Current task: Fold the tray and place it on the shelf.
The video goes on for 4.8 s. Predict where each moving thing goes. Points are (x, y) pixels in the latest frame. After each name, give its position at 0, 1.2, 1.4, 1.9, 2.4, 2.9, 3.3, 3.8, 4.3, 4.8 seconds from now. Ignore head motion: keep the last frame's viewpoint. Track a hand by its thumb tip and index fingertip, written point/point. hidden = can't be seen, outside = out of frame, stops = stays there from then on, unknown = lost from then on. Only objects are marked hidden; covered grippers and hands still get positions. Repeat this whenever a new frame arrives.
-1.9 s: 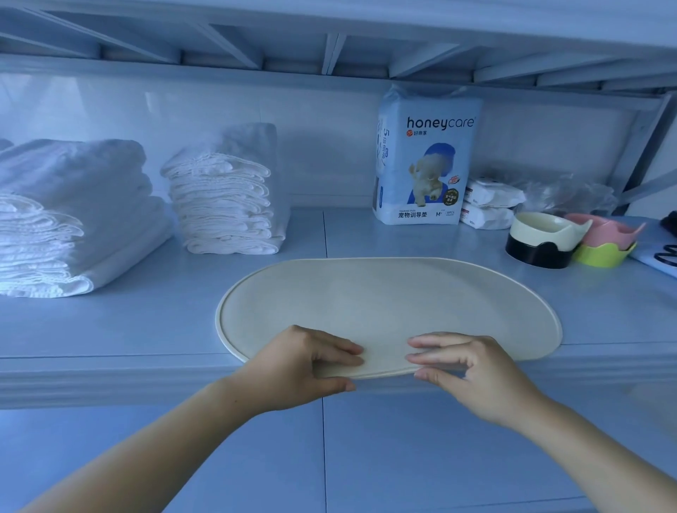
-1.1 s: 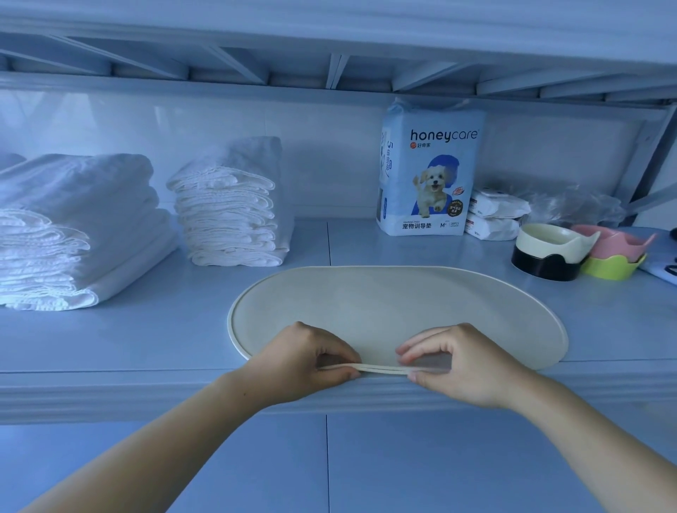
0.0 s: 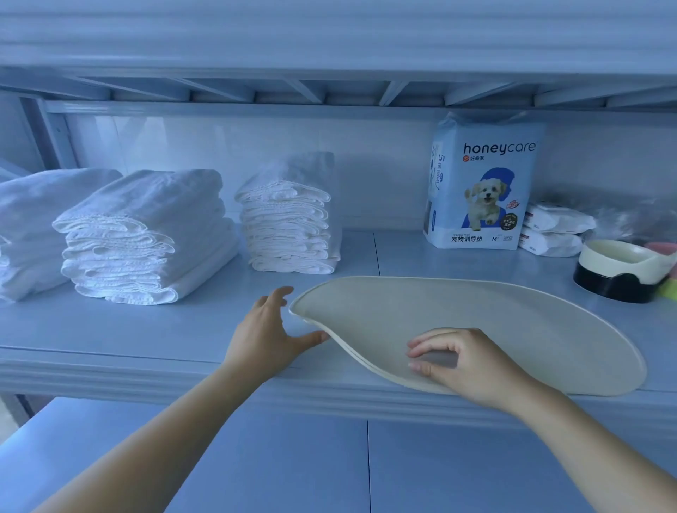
beige oval silicone tray mats: (465, 328) (517, 329) (523, 333) (512, 336) (520, 337) (530, 335) (538, 334) (541, 333) (522, 340) (522, 348)
left hand: (332, 333)/(294, 287) (560, 330)/(524, 290) (561, 324)/(547, 299) (487, 322)/(485, 308) (493, 321)/(498, 306) (514, 324)/(523, 315) (505, 324)/(521, 316) (510, 330)/(523, 325) (471, 288)/(484, 281) (462, 288)/(449, 253)
right hand: (409, 366)/(407, 359) (617, 359)/(616, 350) (614, 359)/(606, 350) (532, 338)/(532, 315) (547, 330)/(550, 298) (598, 335)/(587, 311) (608, 333)/(593, 313) (589, 334)/(574, 320) (548, 310)/(536, 293) (504, 285)/(498, 273)

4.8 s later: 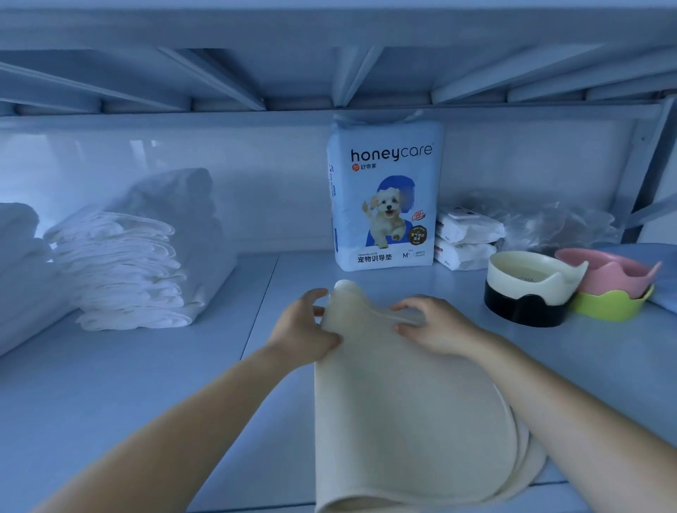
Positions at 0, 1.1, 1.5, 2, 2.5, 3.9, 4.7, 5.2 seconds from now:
beige oval silicone tray mats: (413, 407) (394, 373) (374, 343) (376, 346) (373, 337) (394, 324) (392, 318) (390, 317)
left hand: (337, 335)/(326, 287) (341, 328)/(339, 307) (335, 301)/(348, 277) (334, 304)/(326, 296) (330, 282)/(341, 265) (347, 291)/(318, 257) (370, 351)/(381, 312) (373, 347)/(381, 315)
right hand: (394, 323)/(390, 306) (373, 291)/(371, 273) (393, 287)/(399, 259) (385, 286)/(388, 256) (382, 272)/(391, 263) (443, 291)/(446, 270) (399, 337)/(399, 306) (397, 349)/(395, 336)

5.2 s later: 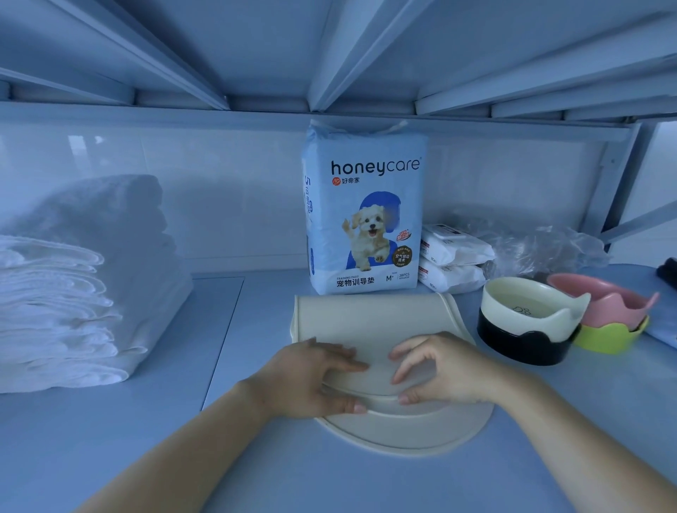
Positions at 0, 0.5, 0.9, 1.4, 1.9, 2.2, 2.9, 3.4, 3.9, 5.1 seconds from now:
beige oval silicone tray mats: (384, 365) (384, 363) (384, 360) (382, 362) (384, 362) (389, 363) (390, 365) (388, 360) (382, 333) (380, 335)
left hand: (367, 410)/(371, 359) (367, 430)/(381, 359) (372, 408)/(382, 359) (368, 446)/(392, 364) (386, 431)/(393, 357) (390, 398)/(393, 364) (346, 314)/(340, 289) (340, 311)/(333, 297) (334, 304)/(332, 272) (344, 331)/(318, 299)
right hand: (393, 405)/(390, 388) (400, 423)/(399, 394) (398, 417)/(402, 397) (420, 446)/(382, 369) (431, 444)/(386, 364) (423, 429)/(394, 363) (390, 311)/(391, 285) (392, 308)/(394, 291) (387, 297)/(392, 265) (414, 324)/(426, 308)

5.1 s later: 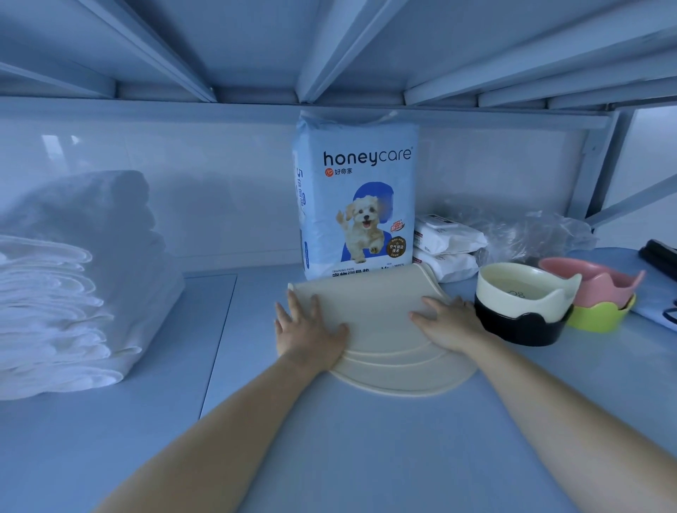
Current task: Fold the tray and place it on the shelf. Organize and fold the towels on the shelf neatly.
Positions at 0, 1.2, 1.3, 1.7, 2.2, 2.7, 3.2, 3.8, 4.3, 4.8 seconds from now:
beige oval silicone tray mats: (379, 325) (397, 328) (400, 330) (435, 341) (422, 370) hidden hidden hidden hidden hidden
left hand: (343, 322)/(314, 292) (359, 356)/(345, 325) (355, 362)/(344, 333) (322, 411)/(308, 368) outside unknown
right hand: (412, 313)/(422, 297) (389, 339)/(385, 319) (388, 341)/(386, 325) (340, 374)/(328, 356) outside/(101, 507) unknown

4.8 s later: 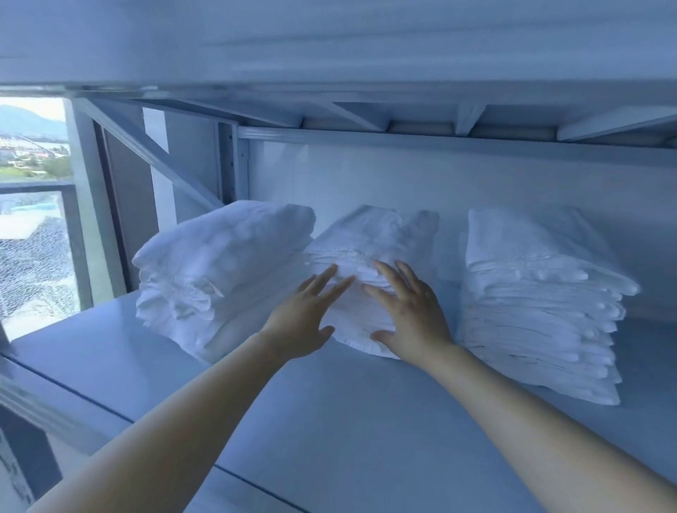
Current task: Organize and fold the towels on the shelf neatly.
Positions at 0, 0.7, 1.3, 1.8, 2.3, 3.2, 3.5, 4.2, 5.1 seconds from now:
short stack of white towels: (219, 275) (219, 275) (219, 266) (235, 260) (259, 255) (284, 242) (275, 243) stops
medium stack of white towels: (368, 277) (363, 278) (363, 278) (363, 278) (363, 278) (363, 278) (363, 278) (372, 271) (363, 258)
left hand: (334, 322)/(354, 269) (210, 286)/(217, 240) (210, 323)/(210, 257) (231, 323)/(231, 254) (263, 307)/(263, 245) (273, 280)/(290, 235) (307, 267)/(305, 235) (338, 315)/(359, 258) (333, 303)/(353, 272)
right hand: (372, 337)/(365, 286) (242, 311)/(250, 254) (210, 326)/(216, 258) (257, 303)/(254, 247) (333, 316)/(340, 259) (347, 314)/(355, 258) (349, 317)/(355, 260) (380, 329)/(376, 266) (367, 310)/(376, 268)

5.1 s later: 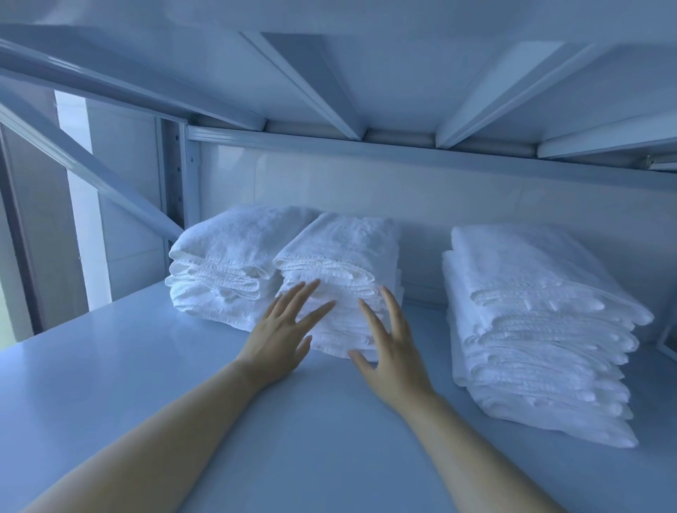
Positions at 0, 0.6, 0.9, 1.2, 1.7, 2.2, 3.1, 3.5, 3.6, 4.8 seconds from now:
tall stack of white towels: (542, 328) (542, 328) (542, 328) (542, 328) (533, 323) (523, 322) (484, 302) stops
left hand: (306, 339)/(330, 301) (305, 351)/(331, 311) (329, 332)/(343, 300) (425, 337)/(433, 290) (546, 374)/(558, 311) (517, 393)/(540, 346) (468, 367)/(494, 340) (460, 350)/(465, 330) (458, 351)/(466, 332) (461, 367)/(466, 360)
right hand: (350, 348)/(360, 297) (354, 350)/(379, 292) (369, 334)/(388, 279) (456, 337)/(475, 277) (571, 406)/(605, 330) (577, 417)/(593, 351) (521, 375)/(531, 323) (535, 376)/(541, 340) (533, 377)/(543, 342) (534, 383)/(537, 343)

